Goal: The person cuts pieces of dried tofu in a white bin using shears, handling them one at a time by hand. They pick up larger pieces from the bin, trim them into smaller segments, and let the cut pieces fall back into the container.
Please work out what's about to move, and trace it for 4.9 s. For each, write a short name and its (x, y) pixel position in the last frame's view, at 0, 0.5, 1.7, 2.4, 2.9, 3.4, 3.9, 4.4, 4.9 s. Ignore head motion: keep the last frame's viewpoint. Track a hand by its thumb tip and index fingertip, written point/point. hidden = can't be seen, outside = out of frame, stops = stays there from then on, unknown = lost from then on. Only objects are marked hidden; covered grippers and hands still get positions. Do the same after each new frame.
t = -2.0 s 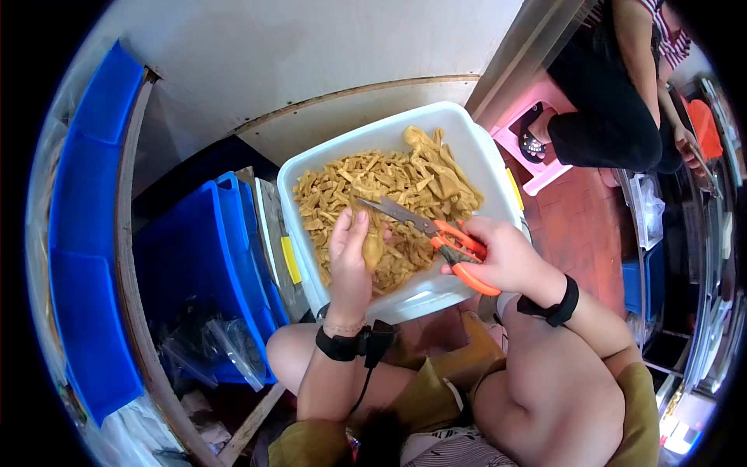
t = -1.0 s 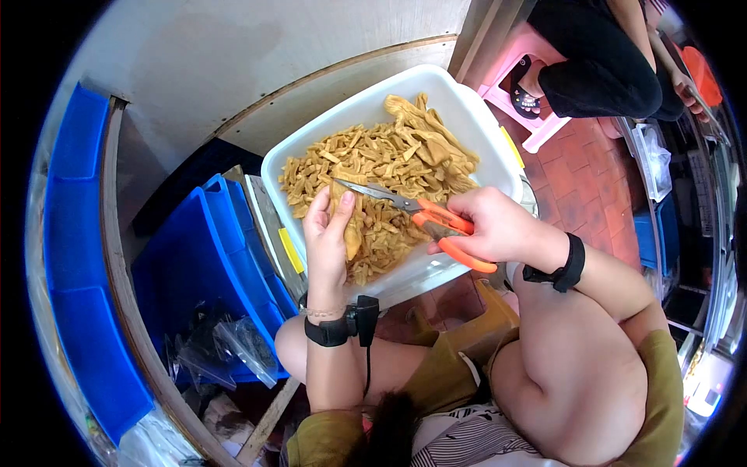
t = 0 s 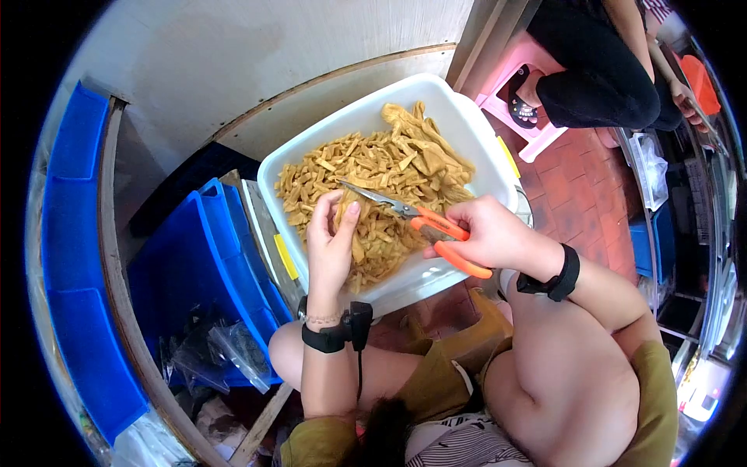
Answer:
large piece of dried tofu: (351, 216) (362, 215) (359, 222) (342, 224) (359, 221) (347, 203) (352, 206) (324, 198) (329, 205)
left hand: (354, 199)/(352, 192) (369, 209)/(364, 199) (364, 204)/(369, 189) (346, 199)/(353, 188) (369, 207)/(373, 199) (338, 198)/(342, 187) (346, 203)/(350, 191) (318, 195)/(322, 186) (329, 196)/(329, 188)
right hand: (439, 247)/(467, 239) (427, 255)/(459, 237) (421, 262)/(452, 232) (426, 264)/(463, 243) (424, 263)/(457, 237) (424, 248)/(460, 237) (426, 250)/(467, 236) (426, 250)/(464, 235) (427, 258)/(458, 238)

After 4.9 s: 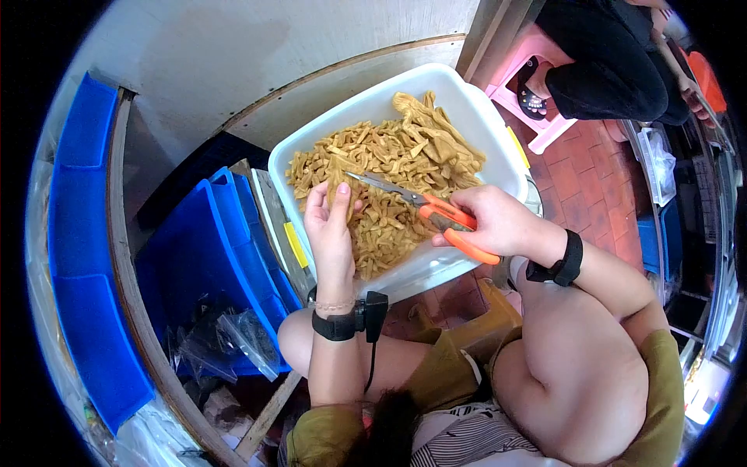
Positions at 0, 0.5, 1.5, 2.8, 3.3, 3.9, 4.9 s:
large piece of dried tofu: (341, 190) (374, 196) (349, 190) (345, 188) (355, 190) (357, 190) (344, 195)
left hand: (341, 181)/(341, 173) (379, 189)/(375, 179) (356, 187)/(351, 175) (347, 181)/(346, 174) (354, 183)/(353, 178) (357, 181)/(359, 178) (353, 183)/(353, 173)
right hand: (439, 243)/(469, 223) (437, 240)/(456, 215) (442, 240)/(476, 225) (435, 240)/(468, 225) (435, 248)/(465, 227) (430, 248)/(460, 223) (436, 248)/(470, 227)

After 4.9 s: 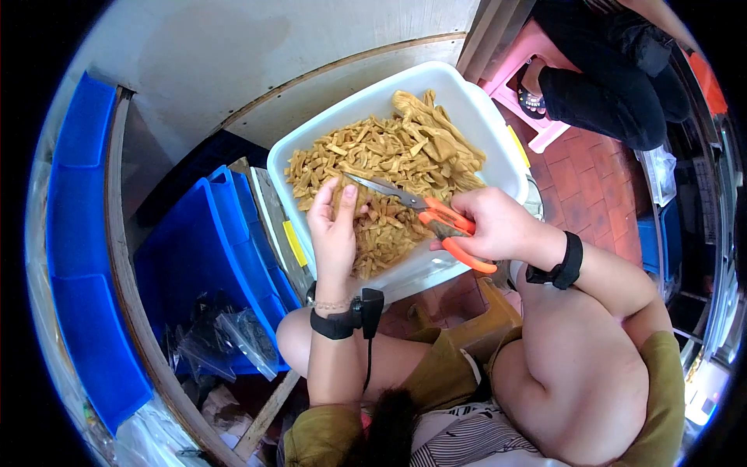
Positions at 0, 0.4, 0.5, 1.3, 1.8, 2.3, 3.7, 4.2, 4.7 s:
large piece of dried tofu: (343, 194) (383, 205) (384, 205) (342, 183) (362, 186) (380, 194) (358, 185) (356, 185) (380, 194)
left hand: (352, 182)/(352, 172) (396, 197)/(389, 188) (398, 199)/(391, 189) (339, 179)/(338, 166) (362, 182)/(348, 175) (388, 191)/(373, 185) (361, 184)/(340, 178) (364, 187)/(340, 177) (386, 198)/(356, 185)

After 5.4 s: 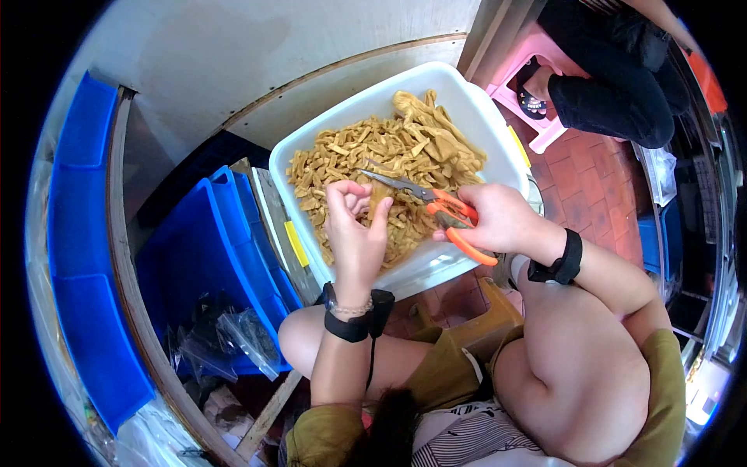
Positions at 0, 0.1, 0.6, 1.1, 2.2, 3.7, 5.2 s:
large piece of dried tofu: (379, 194) (377, 194) (352, 186) (339, 177) (359, 184) (347, 177) (377, 188)
left hand: (385, 198)/(358, 185) (386, 199)/(360, 186) (358, 188)/(340, 178) (343, 182)/(328, 177) (371, 186)/(352, 184) (345, 186)/(334, 175) (382, 194)/(354, 183)

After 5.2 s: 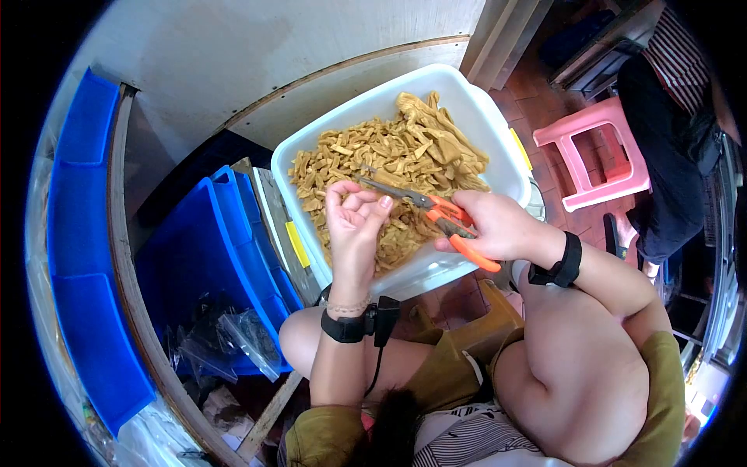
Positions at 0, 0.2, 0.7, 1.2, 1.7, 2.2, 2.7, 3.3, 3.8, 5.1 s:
large piece of dried tofu: (381, 190) (394, 192) (383, 189) (368, 188) (353, 182) (341, 180) (362, 185) (367, 180) (356, 177) (371, 190)
left hand: (385, 196)/(358, 185) (400, 201)/(372, 186) (388, 198)/(358, 183) (374, 193)/(344, 181) (348, 188)/(338, 176) (337, 189)/(324, 184) (365, 192)/(346, 176) (364, 185)/(358, 174) (357, 183)/(372, 190) (377, 191)/(372, 210)

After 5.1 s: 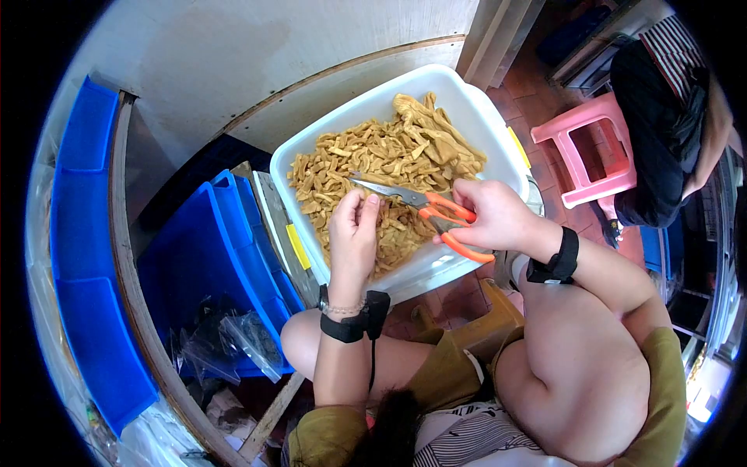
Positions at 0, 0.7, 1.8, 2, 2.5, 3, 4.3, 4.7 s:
large piece of dried tofu: (368, 191) (389, 194) (351, 182) (364, 184) (371, 189) (365, 193) (352, 184) (362, 189)
left hand: (374, 193)/(370, 212) (389, 206)/(389, 211) (353, 186)/(365, 191) (367, 190)/(377, 194) (372, 193)/(382, 200) (369, 194)/(374, 204) (349, 188)/(356, 183) (360, 192)/(368, 190)

